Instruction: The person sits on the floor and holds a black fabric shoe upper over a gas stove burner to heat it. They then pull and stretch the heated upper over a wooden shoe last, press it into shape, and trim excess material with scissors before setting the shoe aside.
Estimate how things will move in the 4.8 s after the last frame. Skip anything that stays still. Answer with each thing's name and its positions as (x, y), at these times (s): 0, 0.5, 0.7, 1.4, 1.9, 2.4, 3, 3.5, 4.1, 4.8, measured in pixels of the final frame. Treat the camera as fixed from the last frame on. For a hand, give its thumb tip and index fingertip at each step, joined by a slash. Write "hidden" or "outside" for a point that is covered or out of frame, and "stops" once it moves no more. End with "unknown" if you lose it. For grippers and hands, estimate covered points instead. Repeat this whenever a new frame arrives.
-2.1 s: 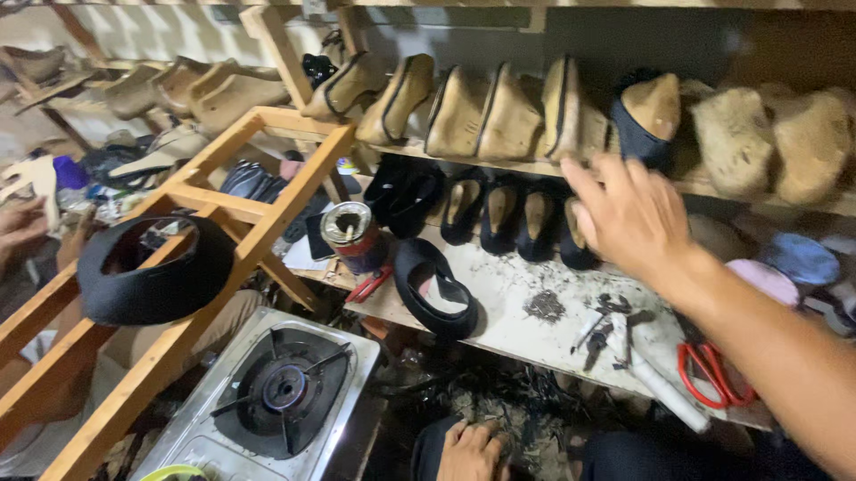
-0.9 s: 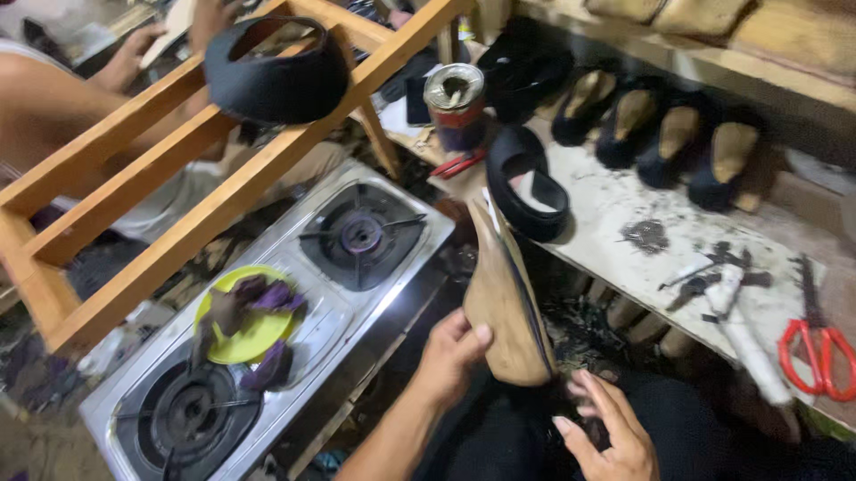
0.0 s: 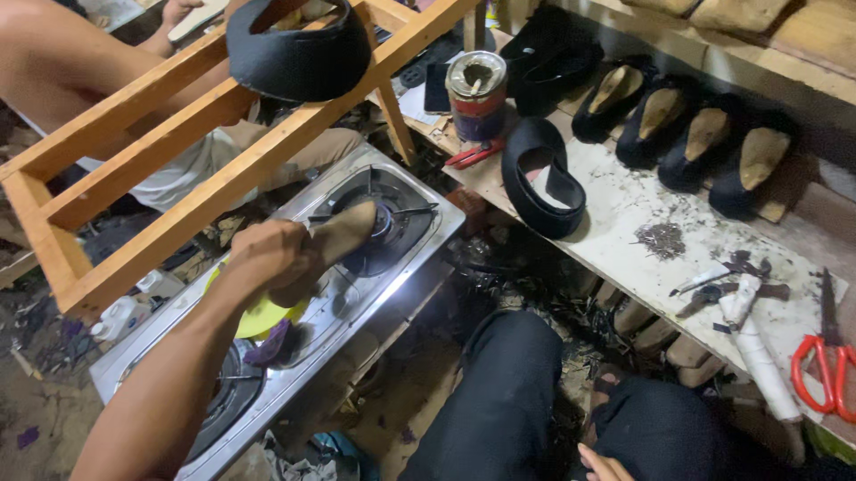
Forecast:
wooden shoe last: (329, 240) (505, 236) (631, 346) (588, 426) (618, 439) stops
black fabric shoe upper: (543, 179) (543, 179) (543, 179) (543, 179) (543, 179) (543, 179) (547, 185) (555, 214) (539, 256) (637, 212)
black fabric shoe upper: hidden hidden hidden hidden hidden hidden hidden hidden (487, 268) (379, 292)
left hand: (310, 257)/(299, 249) (470, 284)/(463, 274) (595, 421)/(580, 391) (536, 412)/(525, 367) (540, 420)/(534, 382) (537, 381)/(541, 360) (492, 406)/(496, 390) (505, 359)/(510, 336) (523, 326)/(537, 341) (410, 311)/(433, 311)
right hand: (559, 442)/(542, 408) (571, 417)/(595, 379) (600, 405)/(641, 359) outside/(610, 410) outside (694, 425)/(699, 402) (563, 249)/(566, 212) (599, 276)/(602, 253) (603, 321)/(596, 299) (663, 310)/(667, 286)

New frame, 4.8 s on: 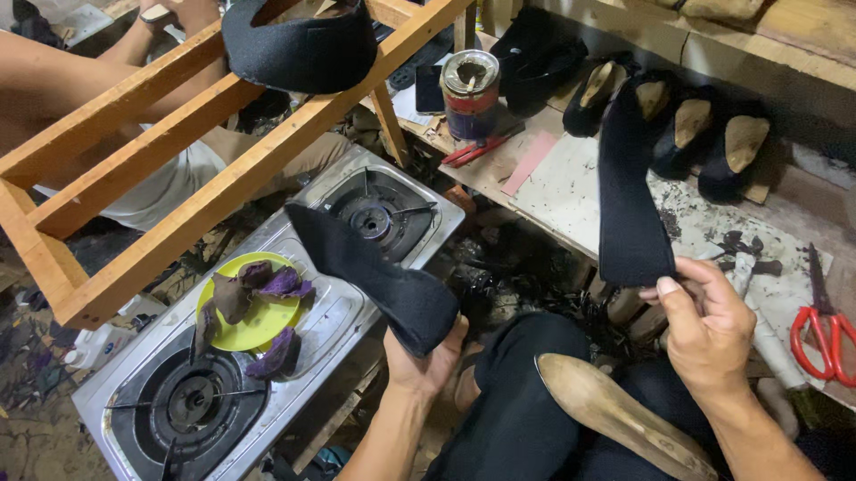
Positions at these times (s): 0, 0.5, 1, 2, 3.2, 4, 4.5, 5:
wooden shoe last: (618, 414) (618, 414) (618, 414) (618, 414) (615, 422) (601, 403) (595, 395) (623, 420)
black fabric shoe upper: (629, 194) (567, 213) (562, 195) (580, 193) (580, 193) (589, 129) (339, 167) (368, 217)
black fabric shoe upper: (377, 278) (390, 291) (391, 256) (502, 153) (486, 162) stops
left hand: (409, 299)/(433, 296) (415, 306)/(443, 304) (399, 303)/(423, 312) (488, 185)/(473, 177) (524, 229)/(527, 201) (539, 287)/(540, 266) (368, 246)/(367, 233) (378, 293)/(376, 276)
right hand: (663, 284)/(665, 261) (634, 333)/(633, 314) (617, 285)/(612, 266) (644, 322)/(644, 293) (661, 460)/(665, 427) (637, 427)/(641, 400) (625, 432)/(624, 401) outside

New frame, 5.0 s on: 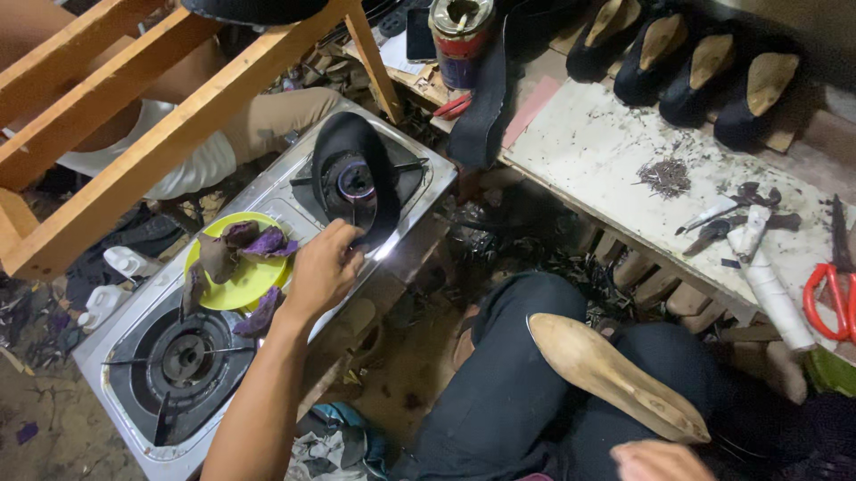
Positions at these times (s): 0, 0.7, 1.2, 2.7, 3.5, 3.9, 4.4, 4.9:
wooden shoe last: (615, 377) (615, 377) (615, 377) (641, 423) (633, 416) (619, 438) (612, 447) (616, 455)
black fabric shoe upper: (356, 174) (323, 179) (486, 343) (589, 392) (588, 390) (576, 402) (575, 415) (575, 424)
left hand: (364, 252)/(361, 235) (260, 242)/(273, 230) (513, 410)/(511, 383) (526, 337)/(524, 335) (520, 328)/(515, 332) (491, 348)/(488, 353) (489, 361)/(487, 368) (487, 361)/(484, 367)
right hand: (606, 461)/(612, 446) (564, 464)/(561, 452) (567, 465)/(581, 435) outside/(720, 453) (690, 478)/(717, 453) outside/(707, 463) outside/(707, 477) outside

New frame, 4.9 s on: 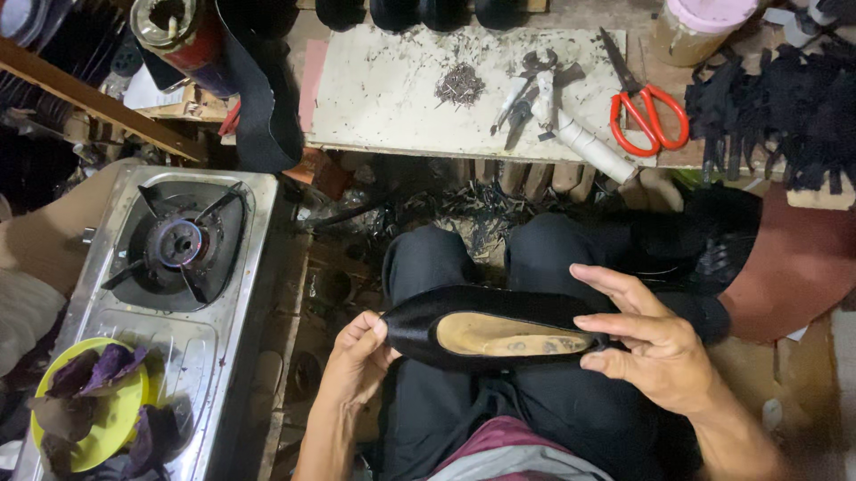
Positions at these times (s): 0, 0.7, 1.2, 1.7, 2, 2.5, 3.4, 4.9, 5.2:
wooden shoe last: (508, 335) (525, 289) (476, 352) (477, 358) (469, 348) (463, 338) (526, 405) (515, 398) (525, 397)
black fabric shoe upper: (481, 327) (486, 310) (482, 330) (484, 347) (482, 340) (473, 331) (520, 359) (523, 354) (534, 363)
pincers with white taped handles: (531, 90) (531, 90) (531, 90) (531, 90) (531, 90) (568, 41) (592, 380) (559, 372) (568, 374)
left hand: (380, 322)/(381, 328) (414, 330)/(418, 327) (444, 378)/(425, 317) (470, 323)/(475, 300) (465, 307)/(467, 285) (458, 295)/(464, 285) (535, 367)/(538, 331) (509, 340)/(523, 310) (512, 355)/(523, 327)
right hand: (591, 374)/(579, 327) (486, 369)/(489, 346) (494, 358)/(500, 316) (491, 339)/(489, 318) (531, 138)/(552, 110) (581, 80)/(616, 17) (594, 396)/(595, 400) (552, 377)/(573, 387) (574, 395)/(596, 401)

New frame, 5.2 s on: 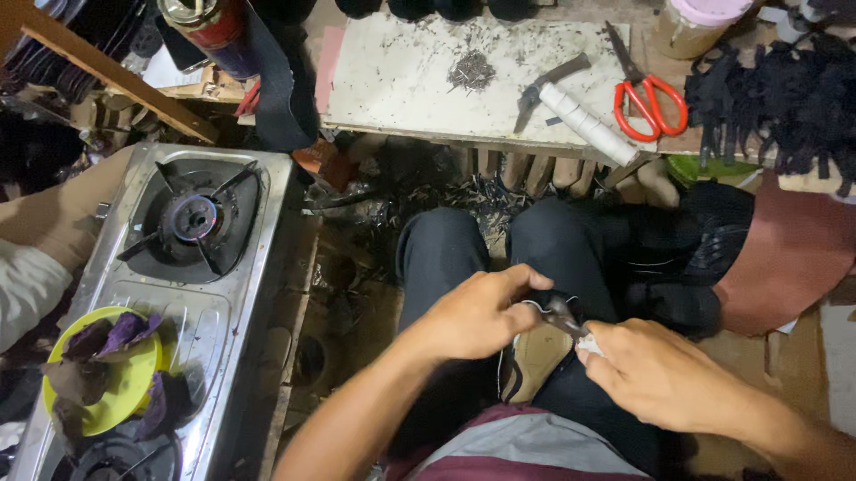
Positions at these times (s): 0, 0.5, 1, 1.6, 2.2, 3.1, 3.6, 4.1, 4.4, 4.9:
wooden shoe last: (538, 355) (516, 358) (510, 336) (482, 311) (489, 266) (488, 276) (524, 379) (528, 394) (528, 398) (536, 391)
black fabric shoe upper: (544, 327) (521, 325) (509, 327) (480, 307) (485, 287) (485, 302) (518, 332) (521, 346) stops
pincers with white taped handles: (578, 334) (551, 346) (565, 330) (574, 405) (575, 379) stops
left hand: (524, 318)/(534, 296) (497, 308)/(497, 282) (488, 315)/(495, 269) (457, 289)/(452, 240) (437, 266)/(449, 246) (447, 266)/(473, 265) (491, 350)/(500, 296) (475, 339)/(475, 340) (472, 338)/(475, 337) (475, 323)/(536, 306)
right hand: (581, 358)/(601, 365) (554, 363)/(559, 372) (550, 336)/(543, 317) (596, 397)/(594, 376) (527, 349)/(555, 268) (509, 360)/(509, 325) (576, 325)/(564, 313) (579, 339)/(581, 330) (573, 339)/(573, 337) (581, 321)/(568, 301)

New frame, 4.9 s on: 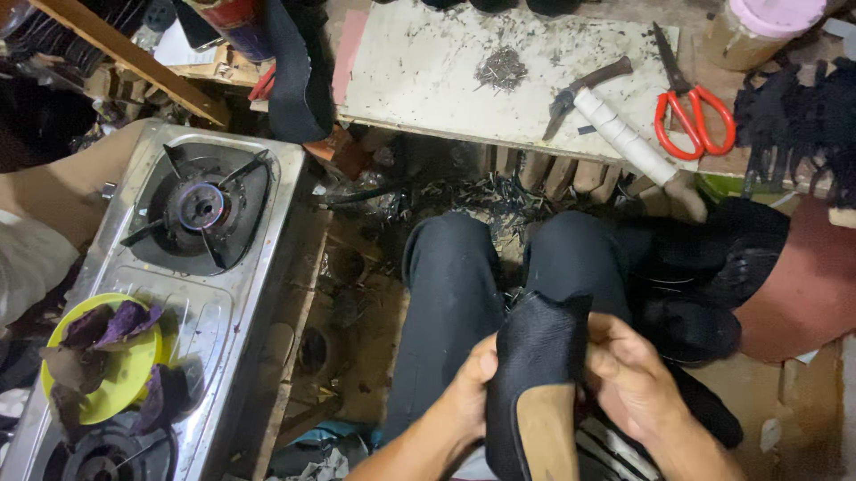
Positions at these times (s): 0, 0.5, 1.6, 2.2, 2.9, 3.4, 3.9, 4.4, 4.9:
wooden shoe last: (546, 428) (535, 282) (525, 290) (520, 292) (521, 293) (524, 242) (495, 263) (493, 267) (498, 254)
black fabric shoe upper: (538, 374) (528, 282) (526, 285) (520, 286) (522, 285) (527, 242) (498, 268) (509, 280) (500, 262)
pincers with white taped handles: (613, 450) (597, 423) (630, 304) (615, 319) (620, 340) (631, 368) (463, 389) (434, 420) (436, 343)
left hand: (488, 356)/(554, 337) (563, 323)/(553, 278) (563, 321)/(559, 290) (555, 323)/(556, 296) (553, 321)/(555, 304) (529, 255)/(500, 212) (449, 322)/(439, 292) (455, 345)/(450, 313) (447, 304)/(447, 278)
right hand: (598, 352)/(586, 328) (600, 438)/(597, 388) (610, 326)/(619, 315) (584, 334)/(587, 338) (591, 332)/(598, 345) (613, 339)/(592, 330) (496, 355)/(488, 338) (507, 366)/(503, 333) (502, 339)/(500, 312)

